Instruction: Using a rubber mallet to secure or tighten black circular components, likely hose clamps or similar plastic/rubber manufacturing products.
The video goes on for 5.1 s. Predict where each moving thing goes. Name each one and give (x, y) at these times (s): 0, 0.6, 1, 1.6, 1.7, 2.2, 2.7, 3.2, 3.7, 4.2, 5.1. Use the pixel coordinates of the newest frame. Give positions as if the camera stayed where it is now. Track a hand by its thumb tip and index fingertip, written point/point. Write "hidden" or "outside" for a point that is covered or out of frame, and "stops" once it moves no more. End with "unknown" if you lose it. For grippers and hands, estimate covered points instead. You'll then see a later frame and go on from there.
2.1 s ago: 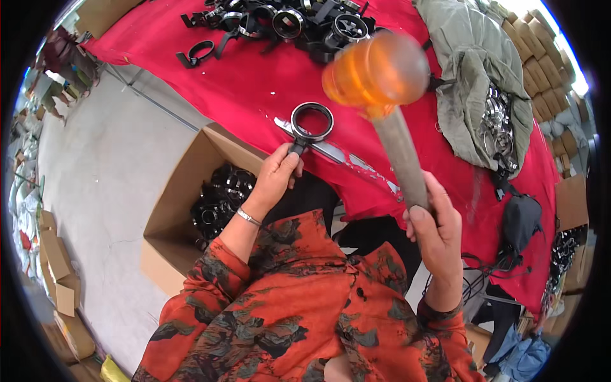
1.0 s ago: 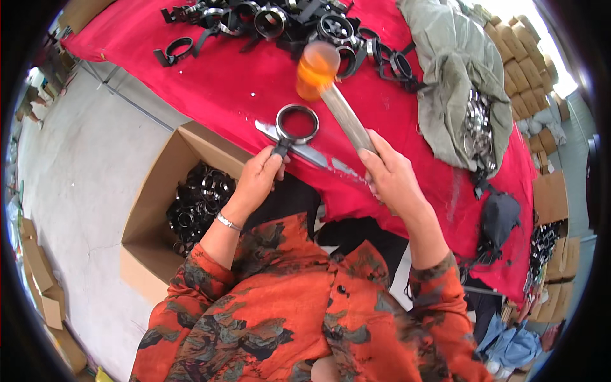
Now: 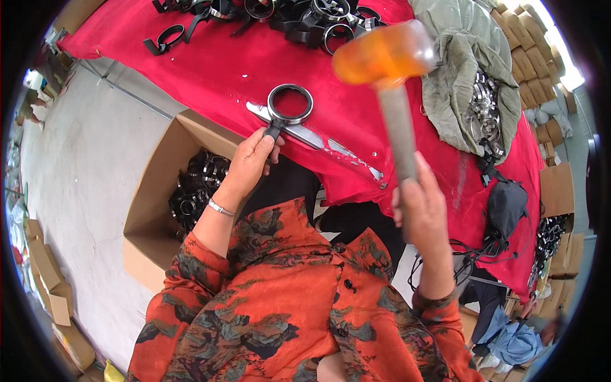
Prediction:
orange rubber mallet with wooden handle: (394, 110) (347, 115) (334, 69) (392, 125) (390, 124) (371, 131) (365, 141) (381, 131) (277, 127) (323, 84) (378, 105)
black handled ring with metal band: (287, 108) (287, 110) (288, 109) (203, 169) hidden hidden hidden hidden hidden hidden hidden
black handled ring with metal band: (168, 37) (168, 37) (168, 37) (168, 37) (168, 37) (168, 48) (275, 103) (283, 106) (287, 102) (284, 104) (279, 105)
left hand: (270, 136)/(280, 143) (270, 138)/(280, 146) (270, 136)/(279, 147) (172, 148)/(169, 143) (164, 95)/(160, 88) (169, 65)/(168, 67) (259, 131)/(265, 137) (269, 129)/(270, 141) (271, 129)/(273, 143) (271, 132)/(271, 146) (266, 130)/(266, 145)
right hand: (406, 181)/(408, 152) (372, 193)/(379, 157) (361, 143)/(368, 114) (414, 167)/(418, 156) (411, 165)/(418, 153) (399, 174)/(413, 157) (385, 195)/(379, 194) (379, 196)/(392, 158) (318, 177)/(322, 142) (347, 115)/(349, 106) (391, 169)/(385, 144)

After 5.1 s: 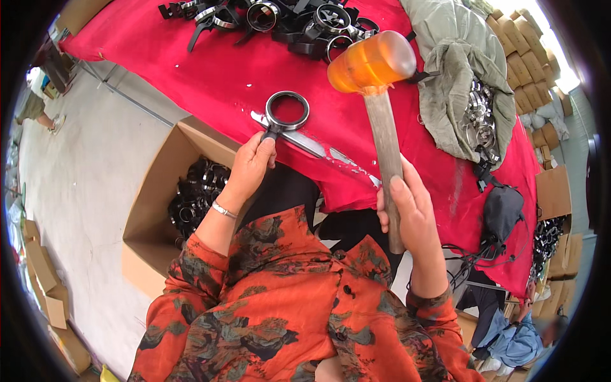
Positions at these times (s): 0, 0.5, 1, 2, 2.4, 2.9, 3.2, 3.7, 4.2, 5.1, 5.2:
orange rubber mallet with wooden handle: (381, 117) (299, 106) (356, 112) (393, 145) (398, 149) (398, 147) (397, 146) (405, 152) (397, 148) (350, 169) (376, 145)
black handled ring with metal band: (330, 19) (330, 19) (330, 19) (330, 19) (331, 21) (301, 30) (318, 14) (324, 22) (342, 5) (301, 121) (300, 122)
black handled ring with metal band: (339, 49) (339, 49) (339, 49) (339, 49) (339, 49) (339, 49) (339, 49) (339, 49) (323, 37) (286, 72) (286, 72)
left hand: (271, 139)/(271, 154) (274, 138)/(273, 152) (275, 138)/(274, 153) (328, 56)/(327, 41) (330, 57)/(321, 52) (301, 62)/(298, 63) (306, 35)/(303, 36) (315, 57)/(313, 52) (322, 23)/(313, 28) (285, 146)/(278, 156) (285, 147)/(278, 156)
right hand: (393, 178)/(388, 154) (343, 170)/(347, 132) (370, 146)/(365, 138) (412, 188)/(425, 171) (418, 193)/(428, 174) (417, 189)/(428, 170) (415, 187)/(427, 169) (420, 192)/(433, 175) (413, 187)/(426, 174) (374, 219)/(375, 192) (394, 208)/(386, 188)

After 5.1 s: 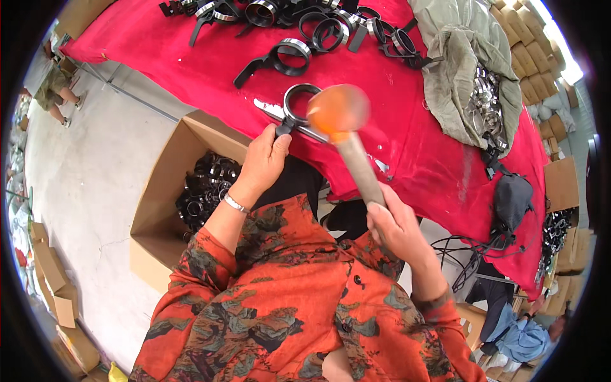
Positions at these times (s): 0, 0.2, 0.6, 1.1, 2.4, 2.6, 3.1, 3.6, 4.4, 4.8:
orange rubber mallet with wooden handle: (352, 153) (377, 127) (357, 95) (373, 85) (382, 133) (390, 159) (300, 145) (386, 119) (382, 134) (378, 141)
black handled ring with metal band: (301, 107) (300, 108) (312, 125) (313, 123) (313, 119) (316, 119) (318, 114) (278, 126) hidden hidden
black handled ring with metal band: (286, 58) (286, 58) (286, 58) (286, 58) (286, 58) (286, 58) (286, 58) (286, 58) (303, 95) (311, 108)
left hand: (287, 133)/(280, 143) (286, 134)/(280, 144) (298, 155)/(286, 159) (293, 147)/(285, 156) (293, 144)/(287, 152) (295, 144)/(289, 151) (298, 140)/(294, 147) (257, 153)/(255, 159) (273, 113)/(272, 98) (295, 138)/(291, 145)
right hand: (379, 204)/(379, 176) (399, 192)/(390, 171) (386, 151)/(373, 142) (399, 146)/(389, 152) (400, 171)/(380, 182) (393, 211)/(385, 208) (347, 187)/(358, 178) (404, 156)/(390, 167) (392, 183)/(382, 184) (387, 199)/(378, 191)

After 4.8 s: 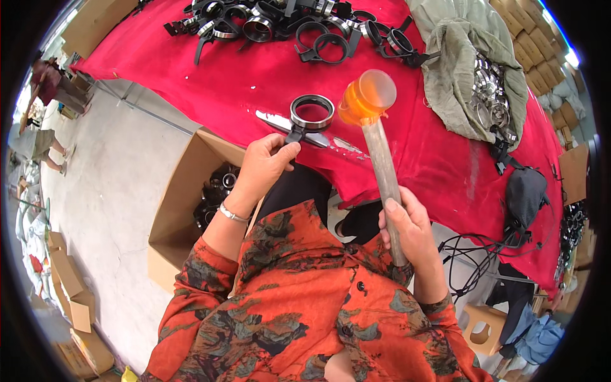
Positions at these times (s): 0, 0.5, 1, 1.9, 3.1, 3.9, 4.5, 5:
orange rubber mallet with wooden handle: (377, 143) (387, 144) (302, 121) (395, 95) (335, 83) (375, 147) (391, 155) (383, 155)
black handled ring with metal band: (309, 116) (314, 119) (317, 121) (314, 129) (312, 127) (312, 126) hidden hidden
left hand: (297, 145)/(295, 152) (301, 147)/(301, 157) (299, 149)/(294, 161) (297, 154)/(295, 164) (301, 152)/(295, 164) (298, 151)/(296, 164) (303, 88)/(308, 61) (300, 75)/(306, 78)
right hand: (389, 201)/(381, 194) (406, 195)/(398, 198) (345, 176)/(352, 177) (417, 153)/(401, 166) (368, 149)/(383, 157) (393, 197)/(399, 203) (403, 202)/(398, 209) (394, 202)/(386, 204)

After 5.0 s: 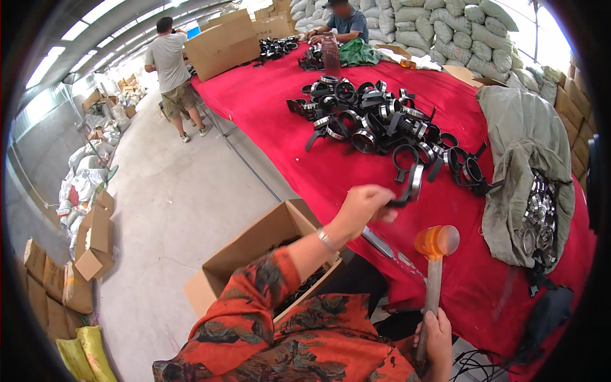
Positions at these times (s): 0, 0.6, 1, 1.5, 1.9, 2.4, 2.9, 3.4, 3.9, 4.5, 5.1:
orange rubber mallet with wooden handle: (434, 272) (432, 268) (459, 239) (412, 241) (406, 204) (403, 229) (391, 214) (436, 225) (406, 283) (421, 218) (425, 246)
black handled ring with metal band: (413, 185) (372, 222) (377, 225) (378, 229) (378, 233) (378, 233) (374, 232) (376, 231) (379, 230) (376, 231) (329, 238)
left hand: (389, 194)/(393, 197) (356, 247)/(362, 247) (358, 242)/(360, 254) (362, 245)/(361, 259) (360, 251)/(358, 263) (358, 248)/(357, 262) (355, 247)/(354, 261) (356, 245)/(353, 259) (358, 243)/(357, 259) (357, 246)/(356, 260) (310, 249)/(314, 259)
right hand: (430, 313)/(423, 313) (428, 306)/(424, 308) (443, 302)/(439, 283) (413, 296)/(418, 280) (409, 267)/(415, 253) (413, 262)/(414, 275) (410, 247)/(414, 251) (442, 271)/(437, 270) (407, 320)/(414, 312) (432, 245)/(429, 262) (442, 283)/(438, 287)

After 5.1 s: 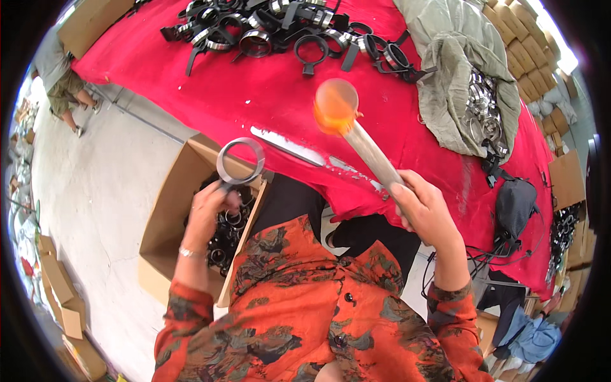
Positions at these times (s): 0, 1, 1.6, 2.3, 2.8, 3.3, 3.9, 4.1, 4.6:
orange rubber mallet with wooden handle: (361, 143) (372, 153) (334, 174) (321, 64) (347, 115) (349, 161) (298, 135) (283, 132) (347, 122)
black handled ring with metal band: (310, 52) (302, 123) (281, 126) (282, 130) (289, 127) (284, 128) (281, 138) (291, 125) (259, 168)
left hand: (223, 186)/(234, 195) (265, 150)/(272, 146) (267, 152)/(274, 168) (271, 158)/(276, 173) (273, 153)/(277, 171) (271, 149)/(276, 166) (276, 152)/(281, 170) (276, 153)/(279, 170) (231, 185)/(239, 198)
right hand: (396, 184)/(390, 188) (386, 204)/(380, 205) (361, 221)/(367, 200) (350, 138)/(351, 122) (368, 171)/(365, 168) (369, 206)/(365, 197) (338, 204)/(344, 173) (321, 175)/(328, 159) (380, 169)/(380, 160)

